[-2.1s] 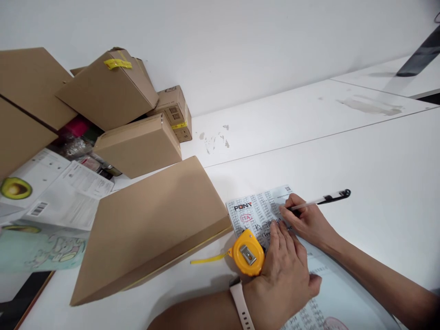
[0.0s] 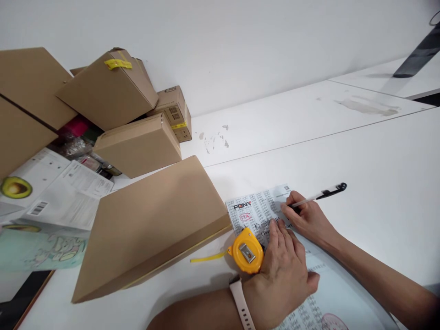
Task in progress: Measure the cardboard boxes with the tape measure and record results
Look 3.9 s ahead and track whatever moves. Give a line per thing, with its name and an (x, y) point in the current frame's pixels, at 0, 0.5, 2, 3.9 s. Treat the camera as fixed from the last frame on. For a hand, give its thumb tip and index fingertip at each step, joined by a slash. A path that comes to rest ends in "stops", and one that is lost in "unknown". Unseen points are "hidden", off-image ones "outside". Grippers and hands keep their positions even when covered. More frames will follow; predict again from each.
yellow tape measure: (247, 252) (247, 252) (137, 308) (79, 248)
black and white pen: (316, 197) (317, 197) (329, 298) hidden
left hand: (315, 271)/(290, 229) (316, 270)/(290, 230) outside/(128, 261) (31, 243)/(73, 232)
right hand: (280, 204)/(290, 211) (281, 205)/(290, 211) (284, 200)/(277, 228) (203, 168)/(209, 182)

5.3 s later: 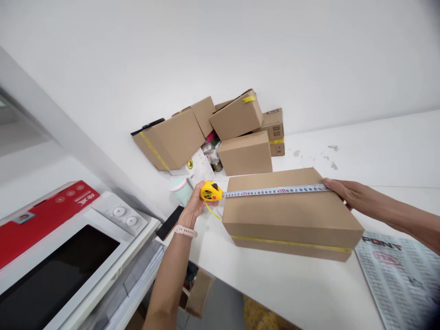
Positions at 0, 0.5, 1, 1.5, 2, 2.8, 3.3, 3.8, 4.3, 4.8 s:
yellow tape measure: (211, 192) (212, 193) (212, 192) (272, 294) (283, 248) (319, 275) (226, 276) (208, 235) (310, 284) (324, 286)
flat cardboard box with yellow tape stripe: (289, 214) (289, 214) (289, 214) (289, 214) (289, 214) (289, 214) (289, 214) (305, 211) (296, 189) (292, 191)
left hand: (207, 180)/(214, 182) (210, 181)/(214, 182) (207, 178)/(215, 185) (259, 276)/(290, 259) (267, 218)/(290, 224) (305, 260)/(310, 237) (222, 290)/(214, 237) (189, 235)/(212, 208) (307, 303)/(298, 244) (332, 298)/(312, 245)

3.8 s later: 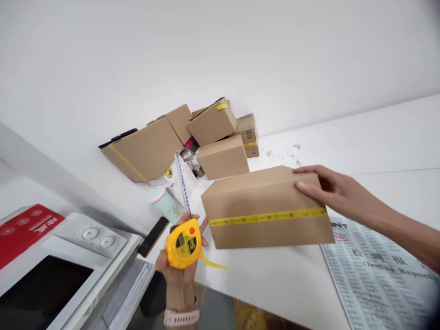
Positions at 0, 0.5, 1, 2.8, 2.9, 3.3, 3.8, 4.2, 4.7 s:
yellow tape measure: (184, 245) (274, 274) (286, 273) hidden outside (373, 309) (337, 234) (331, 234) (331, 234)
black and white pen: hidden hidden hidden (439, 261) (439, 261) outside outside outside outside
flat cardboard box with yellow tape stripe: (267, 208) (260, 190) (259, 192) (247, 204) stops
left hand: (162, 248)/(187, 216) (269, 292)/(266, 239) (290, 282)/(279, 237) unknown
right hand: (297, 184)/(291, 176) (271, 156)/(264, 159) (274, 162)/(251, 163) outside outside (438, 259)/(438, 270) outside outside/(417, 236) (395, 235)/(418, 251)

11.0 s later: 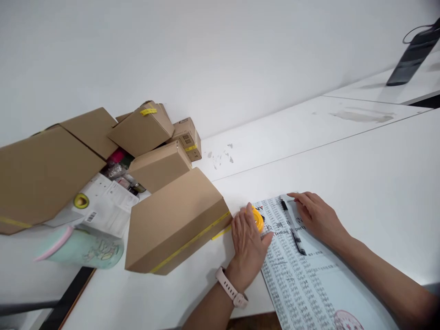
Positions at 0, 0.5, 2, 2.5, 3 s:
yellow tape measure: (256, 219) (251, 247) (104, 249) outside (202, 281)
left hand: (266, 231)/(251, 203) (264, 257)/(241, 216) (94, 241)/(118, 230) outside/(143, 327) (185, 291)/(206, 253)
right hand: (298, 204)/(287, 198) (267, 211)/(272, 241) (194, 180)/(199, 191) (179, 170)/(194, 179) (168, 181)/(177, 184)

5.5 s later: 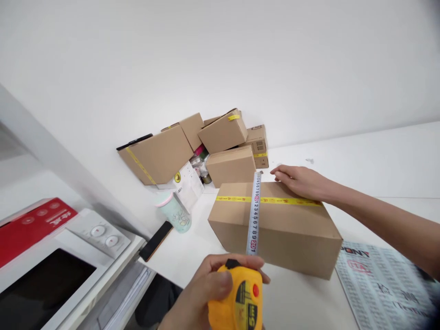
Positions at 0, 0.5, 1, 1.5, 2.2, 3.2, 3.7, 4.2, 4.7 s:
yellow tape measure: (237, 298) (207, 300) (185, 302) (244, 238) (256, 239) (349, 300) (364, 311) (350, 310) (345, 312)
flat cardboard box with yellow tape stripe: (275, 225) (275, 243) (271, 249) (298, 191) (314, 192) stops
right hand: (277, 174)/(272, 177) (273, 195)/(265, 188) (331, 208)/(306, 198) (350, 196)/(353, 154) (315, 155)/(314, 158) (319, 157)/(292, 154) (313, 161)/(293, 159) (297, 160)/(302, 165) (297, 160)/(303, 164)

